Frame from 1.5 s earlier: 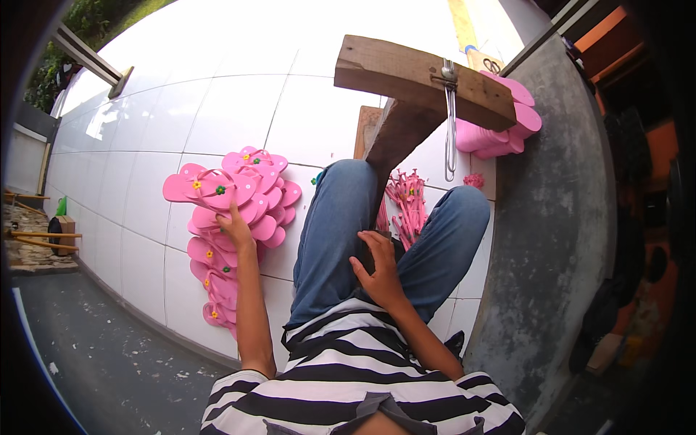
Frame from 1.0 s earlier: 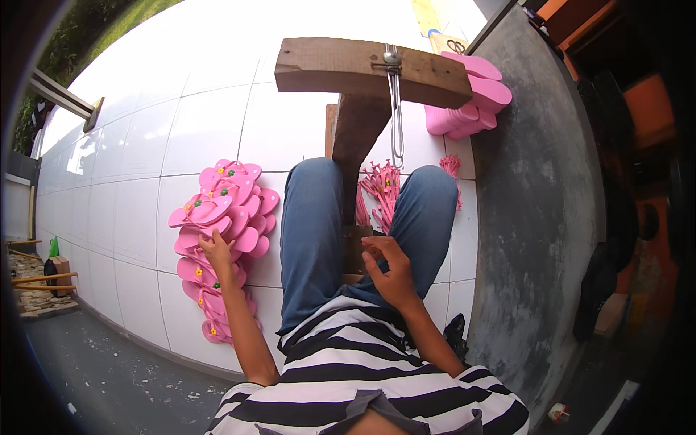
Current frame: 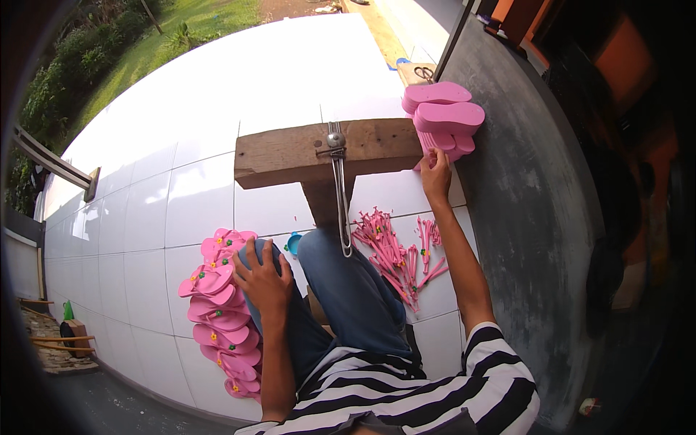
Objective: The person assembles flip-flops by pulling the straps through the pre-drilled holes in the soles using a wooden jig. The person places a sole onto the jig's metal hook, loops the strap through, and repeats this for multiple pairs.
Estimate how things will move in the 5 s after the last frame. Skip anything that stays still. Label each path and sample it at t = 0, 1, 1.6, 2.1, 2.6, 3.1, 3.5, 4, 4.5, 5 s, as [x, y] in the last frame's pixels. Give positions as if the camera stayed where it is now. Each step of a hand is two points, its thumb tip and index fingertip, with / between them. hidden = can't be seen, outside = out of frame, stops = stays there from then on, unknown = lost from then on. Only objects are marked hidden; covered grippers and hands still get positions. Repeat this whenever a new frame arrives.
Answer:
pink flip-flop sole: [437, 94] [425, 92] [377, 280] [368, 294] [356, 260] [348, 241] [330, 180] [329, 184] stops
pink flip-flop sole: [448, 115] [448, 115] [448, 115] [448, 115] [448, 115] [448, 115] [448, 115] [448, 115] [449, 110] [440, 104]
left hand: [279, 258]/[266, 243] [295, 251]/[282, 240] [371, 246]/[369, 228] [361, 302]/[350, 284] [353, 279]/[332, 276] [348, 242]/[327, 214] [338, 162]/[293, 116] [342, 166]/[298, 140] [345, 166]/[297, 140] [349, 164]/[298, 140]
right hand: [423, 155]/[430, 150] [429, 85]/[427, 75] [376, 344]/[367, 339] [387, 297]/[394, 278] [372, 272]/[381, 258] [366, 249]/[378, 216] [358, 176]/[402, 156] [425, 132]/[441, 123] [425, 116]/[438, 113] [448, 112]/[454, 119]

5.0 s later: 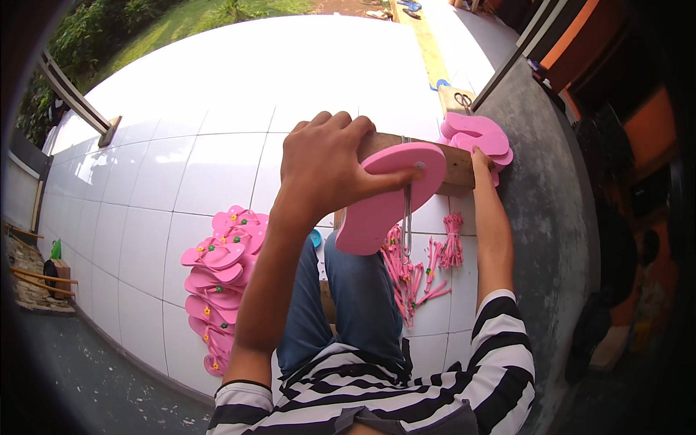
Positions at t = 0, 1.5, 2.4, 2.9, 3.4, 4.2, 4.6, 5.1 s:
pink flip-flop sole: [385, 194] [394, 169] stops
pink flip-flop sole: [478, 136] [489, 272] [476, 255] [407, 202] [403, 196] stops
pink flip-flop strap: hidden hidden hidden hidden [423, 291] [445, 299] [422, 299] [391, 370]
pink strap with yellow flower: hidden hidden hidden hidden hidden [436, 276] [407, 308] [364, 374]
left hand: [407, 177]/[363, 141] [377, 263]/[375, 250] [382, 216]/[357, 214] [362, 232]/[346, 204] [339, 244]/[339, 227] [371, 274]/[374, 260] [411, 314]/[410, 296] [348, 377]/[343, 374]
right hand: [482, 144]/[485, 153] [403, 274]/[431, 261] [401, 227]/[472, 199] [363, 239]/[393, 211] [419, 289]/[433, 296] [463, 269]/[460, 267] [421, 305]/[402, 306] [394, 377]/[404, 370]

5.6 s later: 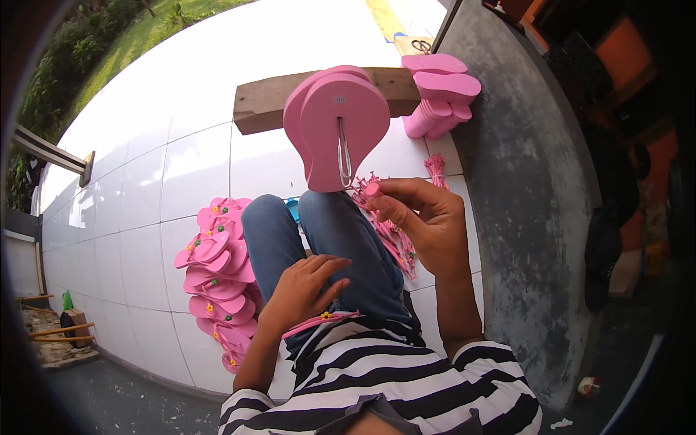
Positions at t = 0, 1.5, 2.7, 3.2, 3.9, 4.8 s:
pink flip-flop sole: [340, 128] [345, 144] [345, 149] [347, 152] [343, 142] [352, 173]
pink flip-flop strap: [372, 191] [358, 188] [357, 186] [365, 226] [364, 202] [362, 214]
left hand: [347, 280]/[347, 262] [327, 145]/[315, 121] [331, 147]/[330, 127] [335, 144]/[324, 113] [333, 137]/[325, 108] [363, 166]/[356, 154]
right hand: [380, 203]/[372, 189] [350, 169]/[349, 170] [349, 155]/[360, 117] [354, 185]/[356, 175] [353, 184]/[357, 175] [338, 175]/[328, 135]

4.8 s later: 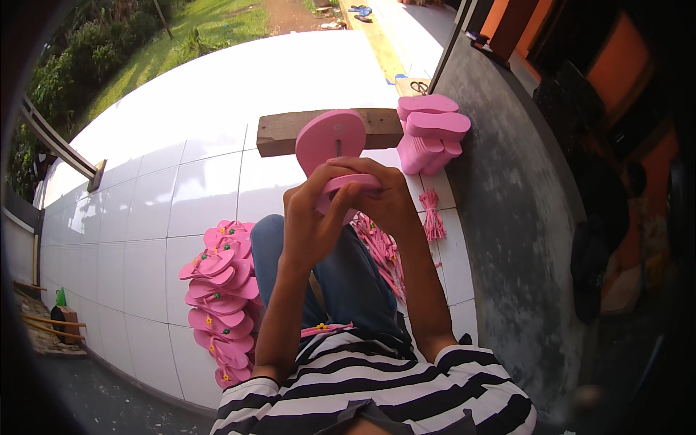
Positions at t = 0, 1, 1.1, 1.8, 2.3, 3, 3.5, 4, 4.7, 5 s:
pink flip-flop sole: [348, 191] [327, 261] [329, 260] [384, 235] [354, 216] [349, 149] stops
pink flip-flop strap: [355, 223] [323, 302] [324, 299] [370, 268] [360, 249] [345, 219] [345, 228] [349, 221] stops
left hand: [355, 182]/[351, 174] [324, 243]/[315, 228] [323, 243]/[315, 227] [323, 247]/[317, 220] [336, 225]/[326, 210] [326, 144]/[316, 133] [338, 254]/[339, 248] [311, 250]/[306, 246] [297, 173]/[299, 165] [297, 128]/[295, 112]
right hand: [336, 191]/[330, 160] [329, 280]/[328, 285] [328, 279]/[325, 287] [374, 239]/[376, 218] [356, 226]/[364, 204] [351, 165]/[408, 132] [343, 250]/[348, 243] [384, 254]/[381, 245] [350, 204]/[354, 194] [345, 205]/[354, 195]

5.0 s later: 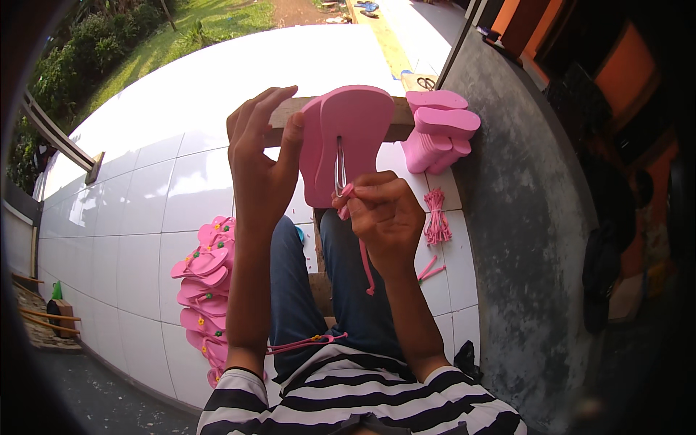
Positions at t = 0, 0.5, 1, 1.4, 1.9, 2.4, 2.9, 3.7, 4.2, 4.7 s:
pink flip-flop sole: [351, 141] [353, 151] [350, 147] [353, 162] [356, 158] [357, 159] [357, 174] [347, 276] [334, 250] [333, 235]
pink flip-flop strap: [357, 226] [346, 199] [344, 195] [352, 201] [350, 232] [350, 191] [356, 243] [360, 358] [383, 362] hidden
left hand: [295, 116]/[294, 98] [344, 137]/[334, 115] [345, 129]/[331, 108] [347, 154]/[331, 135] [339, 145]/[337, 122] [340, 152]/[337, 132] [348, 143]/[367, 141] [338, 239]/[339, 220] [326, 234]/[325, 217] [352, 243]/[316, 224]
right hand: [348, 207]/[359, 196] [348, 204]/[358, 201] [348, 194]/[359, 189] [356, 204]/[355, 188] [344, 198]/[354, 191] [350, 195]/[358, 185] [347, 173]/[346, 122] [335, 285]/[357, 269] [335, 294]/[344, 285] [360, 229]/[368, 206]

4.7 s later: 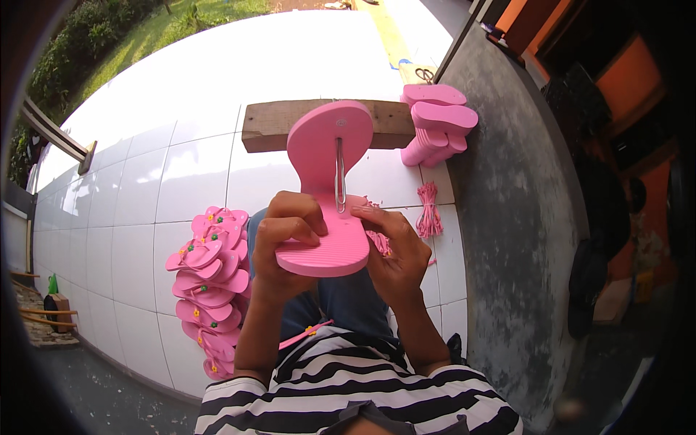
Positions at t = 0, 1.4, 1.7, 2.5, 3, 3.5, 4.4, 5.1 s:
pink flip-flop sole: [326, 237] [314, 160] [314, 160] [323, 153] [325, 161] [325, 159] [326, 186] [337, 291]
pink flip-flop strap: hidden [309, 224] [361, 260] [347, 202] [337, 207] [337, 206] [341, 199] hidden
left hand: [345, 252]/[311, 236] [333, 272]/[332, 267] [343, 267]/[345, 262] [301, 146]/[284, 112] [322, 144]/[306, 124] [317, 141]/[303, 125] [307, 164]/[304, 146] [349, 283]/[335, 264]
right hand: [354, 234]/[361, 213] [305, 297]/[304, 287] [382, 252]/[375, 254] [359, 199]/[342, 217] [343, 204]/[326, 215] [348, 191]/[335, 208] [356, 178]/[339, 150] [358, 301]/[364, 260]

